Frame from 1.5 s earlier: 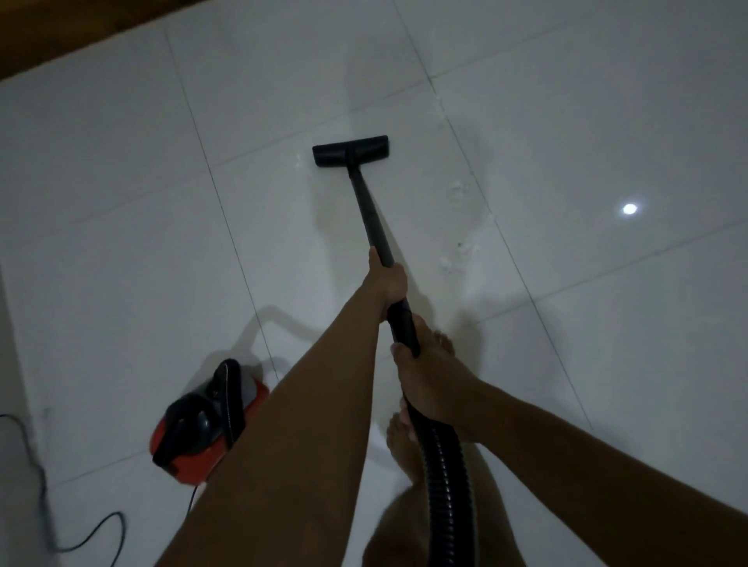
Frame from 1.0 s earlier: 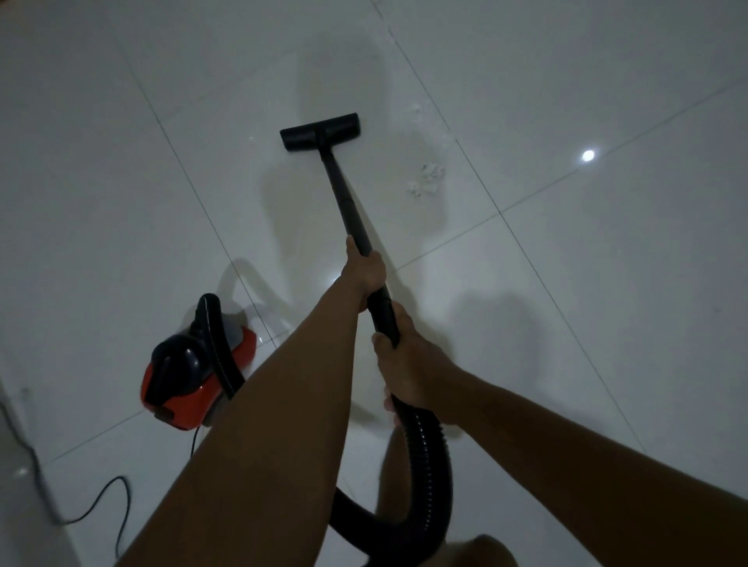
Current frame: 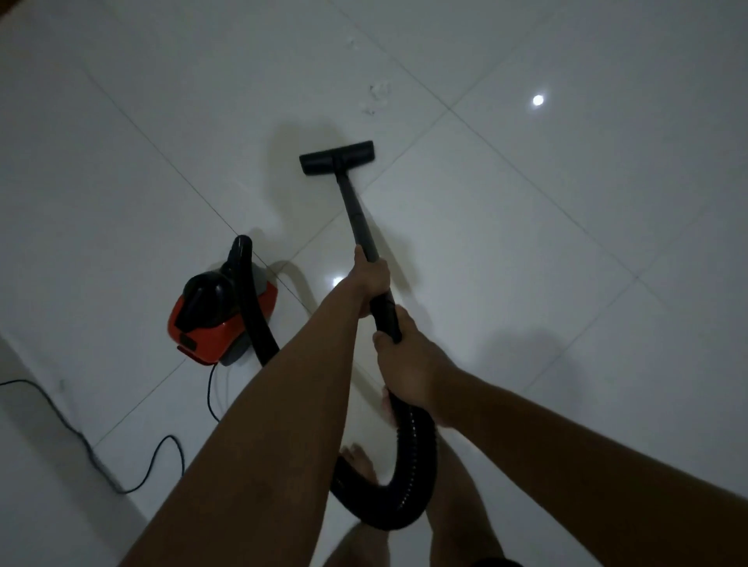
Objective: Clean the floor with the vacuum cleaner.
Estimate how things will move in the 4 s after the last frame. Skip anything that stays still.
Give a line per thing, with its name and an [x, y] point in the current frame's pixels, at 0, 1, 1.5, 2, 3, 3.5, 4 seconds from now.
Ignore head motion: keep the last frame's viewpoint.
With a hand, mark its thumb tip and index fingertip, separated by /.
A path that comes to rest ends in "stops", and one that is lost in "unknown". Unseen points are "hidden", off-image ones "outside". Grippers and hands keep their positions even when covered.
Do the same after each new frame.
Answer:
black vacuum wand with hose and floor nozzle: [361, 234] [369, 294] [374, 290] [385, 256] [387, 261] [370, 305] [367, 263]
left hand: [384, 263]/[360, 245] [385, 319]/[366, 296] [391, 315]/[371, 291] [400, 288]/[378, 266] [407, 289]/[382, 266] [392, 335]/[367, 308] [388, 291]/[364, 268]
right hand: [378, 330]/[389, 299] [375, 404]/[391, 377] [380, 405]/[388, 387] [393, 364]/[398, 345] [396, 366]/[400, 357] [378, 430]/[389, 395] [375, 371]/[384, 345]

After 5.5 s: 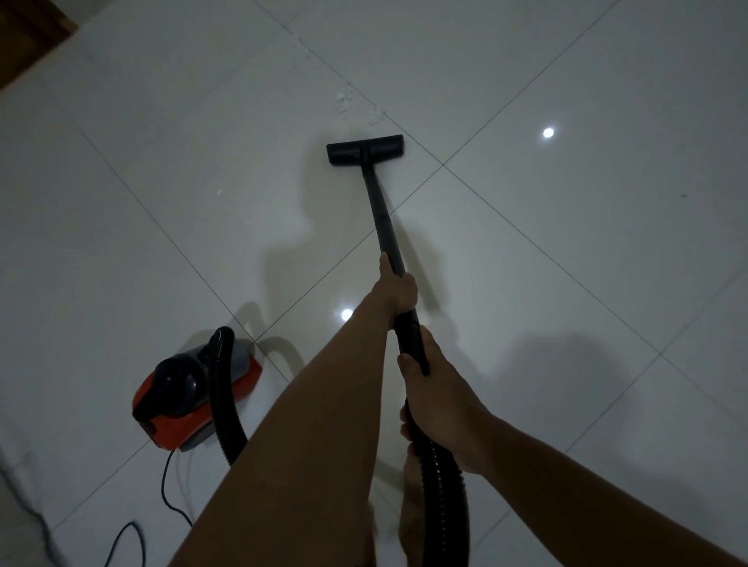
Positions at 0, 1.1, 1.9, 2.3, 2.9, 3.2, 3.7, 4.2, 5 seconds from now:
black vacuum wand with hose and floor nozzle: [387, 237] [398, 118] [400, 73] [410, 56] [438, 127] [467, 176] [515, 238] [495, 228] [403, 101]
left hand: [410, 275]/[382, 253] [422, 161]/[391, 151] [422, 114]/[392, 108] [431, 97]/[398, 93] [459, 172]/[423, 165] [487, 217]/[445, 204] [534, 277]/[486, 256] [516, 263]/[473, 246] [431, 142]/[398, 137]
right hand: [404, 353]/[415, 317] [432, 194]/[432, 178] [437, 135]/[438, 116] [451, 114]/[448, 101] [484, 202]/[478, 177] [525, 268]/[518, 234] [589, 365]/[573, 320] [561, 341]/[547, 302] [448, 170]/[443, 154]

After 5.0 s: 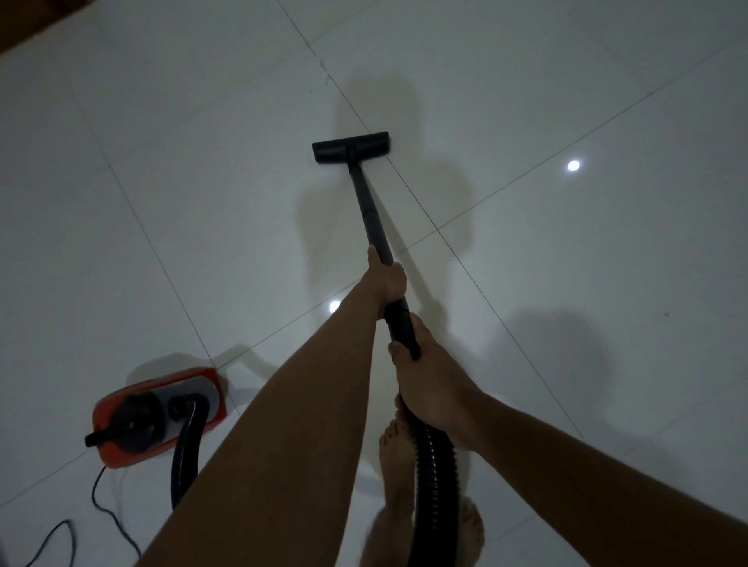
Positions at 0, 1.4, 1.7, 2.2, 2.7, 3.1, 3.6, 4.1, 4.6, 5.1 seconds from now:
black vacuum wand with hose and floor nozzle: [375, 231] [331, 60] [315, 39] [306, 47] [315, 87] [307, 91] [280, 49] [280, 56] [278, 53] outside
left hand: [401, 267]/[373, 245] [358, 98]/[332, 95] [344, 79]/[317, 77] [339, 89]/[310, 88] [353, 132]/[324, 129] [346, 134]/[316, 130] [318, 91]/[291, 89] [319, 100]/[292, 95] [314, 98]/[290, 95] [288, 36]/[265, 37]
right hand: [394, 339]/[398, 308] [360, 120]/[363, 107] [342, 99]/[345, 86] [336, 104]/[331, 93] [348, 144]/[347, 132] [341, 150]/[342, 142] [307, 103]/[305, 92] [304, 109]/[304, 102] [297, 103]/[303, 92] [268, 31]/[277, 27]

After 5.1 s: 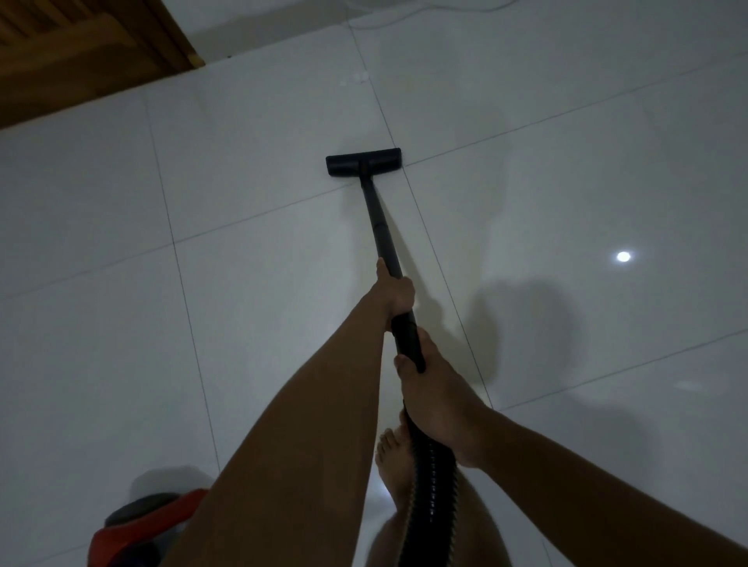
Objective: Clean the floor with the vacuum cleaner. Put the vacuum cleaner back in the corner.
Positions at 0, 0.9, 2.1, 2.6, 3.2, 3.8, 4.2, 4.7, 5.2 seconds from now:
black vacuum wand with hose and floor nozzle: [386, 248] [399, 139] [376, 72] [396, 109] [390, 75] [367, 8] outside outside outside
left hand: [406, 280]/[378, 257] [421, 178]/[392, 165] [396, 117]/[373, 106] [420, 161]/[394, 147] [411, 125]/[387, 115] [382, 54]/[365, 48] [372, 36]/[361, 33] outside/[347, 20] [166, 112]/[176, 48]
right hand: [400, 352]/[406, 319] [420, 217]/[419, 198] [390, 133]/[396, 121] [413, 183]/[418, 167] [401, 137]/[408, 123] [369, 51]/[379, 42] [354, 24]/[362, 26] outside outside

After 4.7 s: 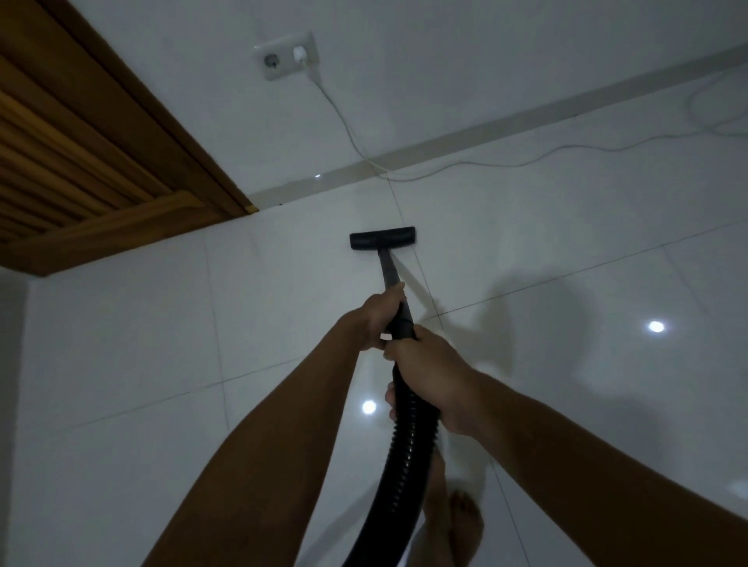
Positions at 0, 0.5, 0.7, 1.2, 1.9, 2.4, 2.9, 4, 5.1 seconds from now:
black vacuum wand with hose and floor nozzle: [395, 292] [256, 535] outside outside outside outside outside outside hidden
left hand: [404, 291]/[408, 300] [280, 508]/[289, 445] outside outside outside outside outside outside outside
right hand: [390, 346]/[383, 342] outside outside unknown

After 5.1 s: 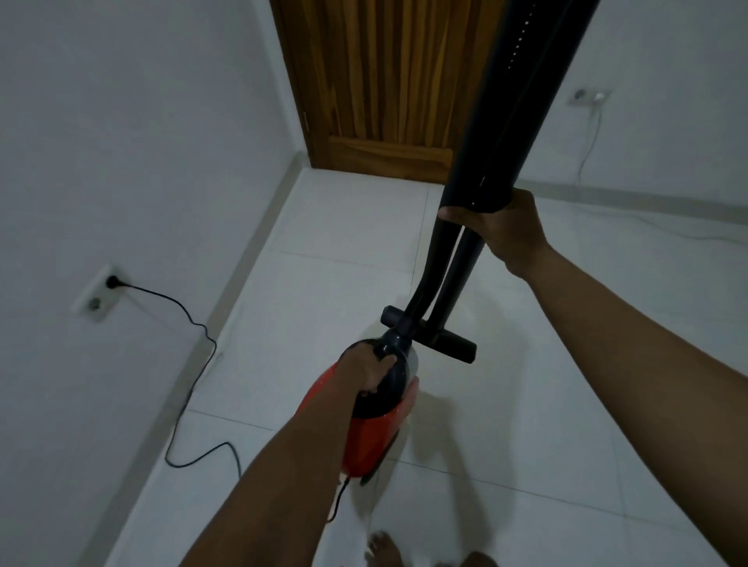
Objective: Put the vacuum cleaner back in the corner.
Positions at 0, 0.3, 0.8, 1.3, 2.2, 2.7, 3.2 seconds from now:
black vacuum wand with hose and floor nozzle: [479, 193] [442, 97] outside outside outside [300, 69] [301, 95]
red and black vacuum canister: [368, 407] [341, 382] [326, 272] [313, 199] [288, 154] [298, 185] [310, 206]
left hand: [393, 356]/[385, 352] [356, 313]/[345, 326] [326, 201]/[322, 210] [308, 129]/[307, 140] [287, 99]/[283, 107] [299, 142]/[294, 151] [304, 169]/[302, 176]
right hand: [440, 209]/[458, 195] [398, 125]/[427, 99] [331, 13]/[345, 6] outside [279, 9]/[284, 2] [293, 80]/[297, 70] [294, 100]/[300, 98]

